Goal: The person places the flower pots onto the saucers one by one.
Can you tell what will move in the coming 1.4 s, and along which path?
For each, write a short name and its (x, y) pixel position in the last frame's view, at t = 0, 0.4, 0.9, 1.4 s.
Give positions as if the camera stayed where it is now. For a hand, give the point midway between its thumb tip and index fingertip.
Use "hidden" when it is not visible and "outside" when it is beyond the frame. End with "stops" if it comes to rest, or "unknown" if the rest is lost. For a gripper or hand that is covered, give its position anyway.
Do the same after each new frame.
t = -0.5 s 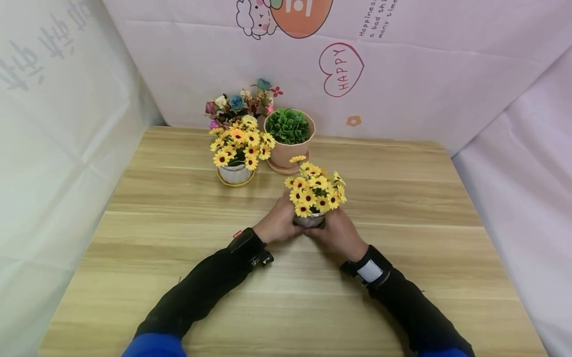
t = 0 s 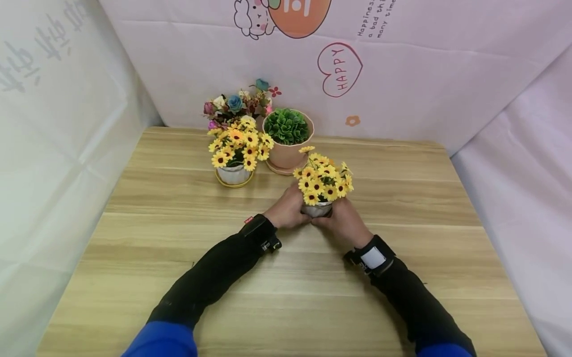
gray pot with yellow flowers: (321, 189) (328, 181) (335, 171) (337, 160)
left hand: (319, 203) (325, 194) (333, 182) (334, 170)
right hand: (323, 203) (330, 194) (337, 186) (339, 177)

